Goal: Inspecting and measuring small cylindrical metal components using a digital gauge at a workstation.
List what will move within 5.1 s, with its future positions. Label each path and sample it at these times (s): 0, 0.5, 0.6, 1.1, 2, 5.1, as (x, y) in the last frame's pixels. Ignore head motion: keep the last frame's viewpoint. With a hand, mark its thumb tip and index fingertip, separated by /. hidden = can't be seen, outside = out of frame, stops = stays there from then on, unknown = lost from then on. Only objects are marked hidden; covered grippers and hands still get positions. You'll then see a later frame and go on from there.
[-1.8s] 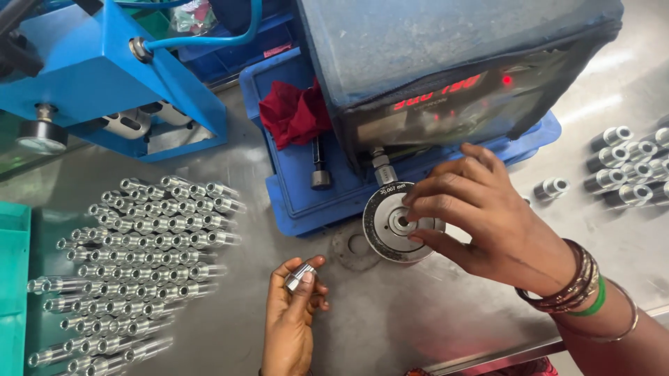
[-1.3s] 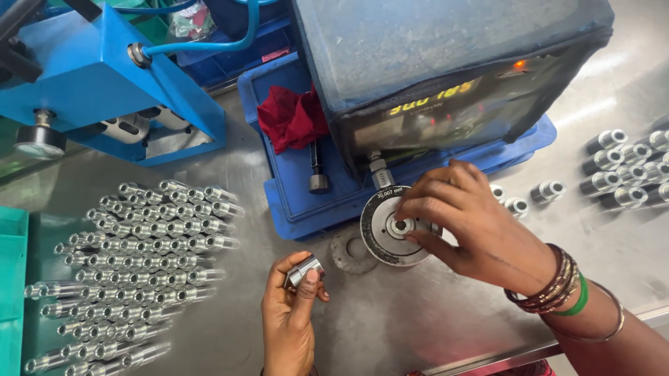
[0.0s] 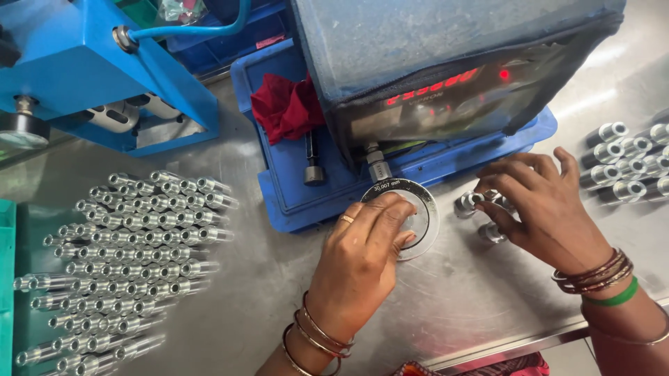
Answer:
left hand: (413, 236)/(412, 207) (409, 261)/(403, 204) (412, 259)/(407, 206) (228, 249)/(199, 233) (231, 282)/(201, 261) (328, 298)/(309, 281)
right hand: (485, 207)/(483, 191) (459, 208)/(465, 185) (450, 213)/(453, 191) (438, 223)/(437, 199) (404, 230)/(396, 208) unknown

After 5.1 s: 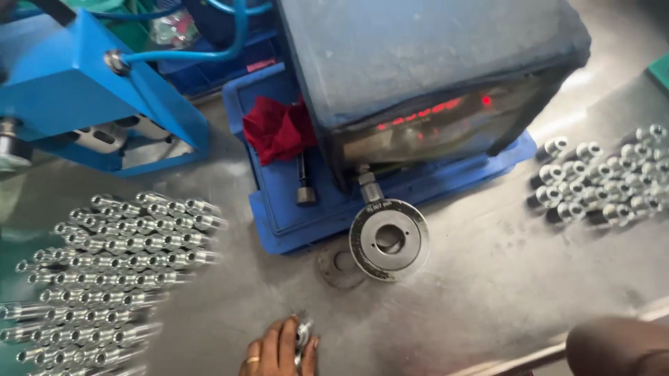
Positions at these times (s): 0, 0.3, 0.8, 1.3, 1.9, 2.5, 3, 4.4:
small steel cylindrical part: hidden hidden (372, 366) (394, 257) stops
small steel cylindrical part: (302, 332) (309, 347) (321, 375) (323, 342) (327, 338) (321, 328) (296, 328) (304, 320)
left hand: (310, 339)/(291, 322) (337, 355)/(328, 347) (337, 362)/(322, 331) (331, 351)/(315, 329) (334, 345)/(319, 323) (329, 339)/(313, 322) (311, 336)/(292, 316) (318, 327)/(301, 306)

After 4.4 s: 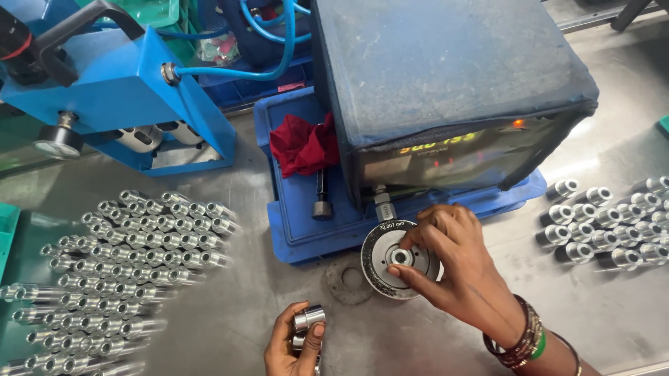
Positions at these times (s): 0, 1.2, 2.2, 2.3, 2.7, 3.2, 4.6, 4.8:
small steel cylindrical part: (400, 257) (417, 251) (485, 254) (483, 257) (479, 258) hidden hidden hidden
small steel cylindrical part: (308, 317) (340, 300) (380, 274) (384, 271) (403, 259) (406, 250) (420, 245) (488, 232)
small steel cylindrical part: (299, 342) (321, 325) hidden hidden hidden (305, 302) (334, 281) (388, 261)
small steel cylindrical part: hidden hidden hidden hidden hidden (299, 329) (313, 311) hidden
left hand: (321, 325)/(306, 304) (356, 312)/(330, 285) (392, 273)/(392, 261) (380, 274)/(394, 257) (385, 269)/(396, 248) (286, 300)/(297, 287) (350, 293)/(328, 266) (403, 280)/(386, 248)
right hand: (394, 271)/(406, 245) (429, 264)/(435, 233) (489, 255)/(497, 235) (485, 255)/(492, 236) (476, 254)/(482, 236) (422, 251)/(431, 229) (417, 266)/(439, 254) (487, 243)/(516, 246)

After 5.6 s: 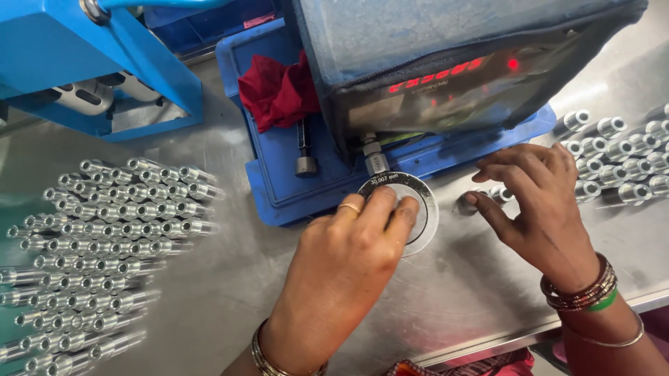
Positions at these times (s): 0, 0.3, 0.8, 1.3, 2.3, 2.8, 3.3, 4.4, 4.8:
small steel cylindrical part: (400, 218) (405, 216) (401, 209) (396, 211) (456, 223) (472, 203) hidden hidden hidden
small steel cylindrical part: hidden hidden (296, 279) (303, 253) (361, 228) (396, 214) (396, 214) (411, 211) (506, 204)
left hand: (388, 235)/(403, 204) (399, 234)/(400, 199) (289, 265)/(282, 250) (316, 262)/(296, 244) (404, 233)/(410, 201) (357, 248)/(332, 204) (137, 318)/(69, 334) (303, 307)/(295, 277) (311, 300)/(294, 279)
right hand: (468, 198)/(481, 178) (463, 199)/(476, 179) (430, 206)/(442, 185) (407, 229)/(400, 203) (468, 231)/(481, 228) (483, 218)/(472, 187) (509, 196)/(518, 184) (419, 226)/(423, 196) (506, 213)/(525, 187)

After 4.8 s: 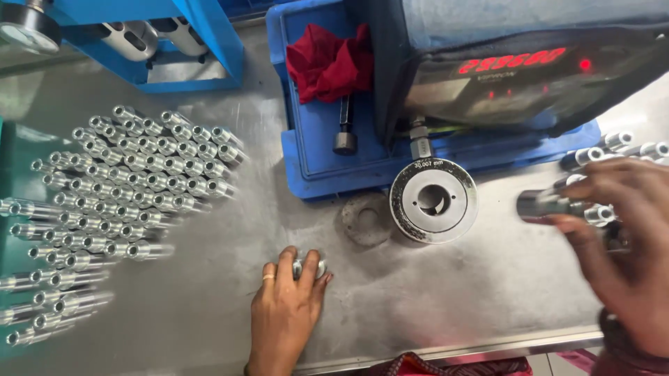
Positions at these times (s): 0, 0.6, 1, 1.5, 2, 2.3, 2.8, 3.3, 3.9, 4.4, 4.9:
small steel cylindrical part: hidden (434, 198) (432, 202) (456, 202) (455, 193) (456, 187) (452, 180) (456, 184) (466, 185) (530, 198) (502, 205)
small steel cylindrical part: (310, 267) (323, 276) (323, 278) (333, 272) (335, 266) (333, 262) (332, 263) (344, 277) (343, 277) (358, 279) (393, 293)
left hand: (328, 277)/(313, 255) (343, 282)/(327, 261) (344, 286)/(327, 264) (352, 282)/(338, 252) (355, 273)/(338, 247) (350, 269)/(334, 249) (346, 267)/(329, 248) (358, 284)/(344, 261) (359, 284)/(344, 259) (374, 289)/(357, 265) (385, 305)/(376, 266)
right hand: (547, 210)/(573, 185) (430, 212)/(434, 182) (456, 196)/(468, 170) (464, 209)/(469, 179) (450, 205)/(457, 179) (446, 206)/(454, 176) (441, 209)/(445, 176) (432, 204)/(437, 173) (436, 202)/(450, 169) (520, 207)/(532, 195) (409, 309)/(388, 282)

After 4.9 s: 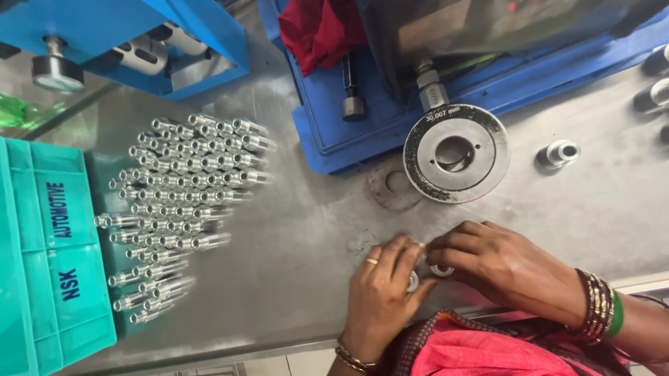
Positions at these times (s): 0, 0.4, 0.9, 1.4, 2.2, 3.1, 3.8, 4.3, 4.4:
small steel cylindrical part: (441, 267) (475, 207) (453, 160) (457, 157) (457, 152) (462, 158) (465, 162) (507, 145) (564, 129)
small steel cylindrical part: (411, 280) (400, 270) (397, 262) (398, 250) (418, 248) (386, 235) (410, 205) (441, 175) (458, 181)
small steel cylindrical part: hidden hidden hidden (397, 273) hidden (367, 264) (380, 241) hidden hidden
left hand: (435, 279)/(417, 242) (422, 263)/(408, 242) (419, 263)/(409, 242) (413, 255)/(390, 233) (431, 261)/(422, 227) (407, 247)/(376, 219) (431, 221)/(397, 183) (446, 194)/(430, 153) (458, 202)/(451, 157)
right hand: (461, 282)/(433, 257) (479, 237)/(469, 187) (468, 175)/(445, 140) (484, 169)/(476, 134) (477, 167)/(455, 134) (457, 178)/(467, 142) (459, 182)/(468, 145) (508, 168)/(536, 119) (567, 154)/(607, 96)

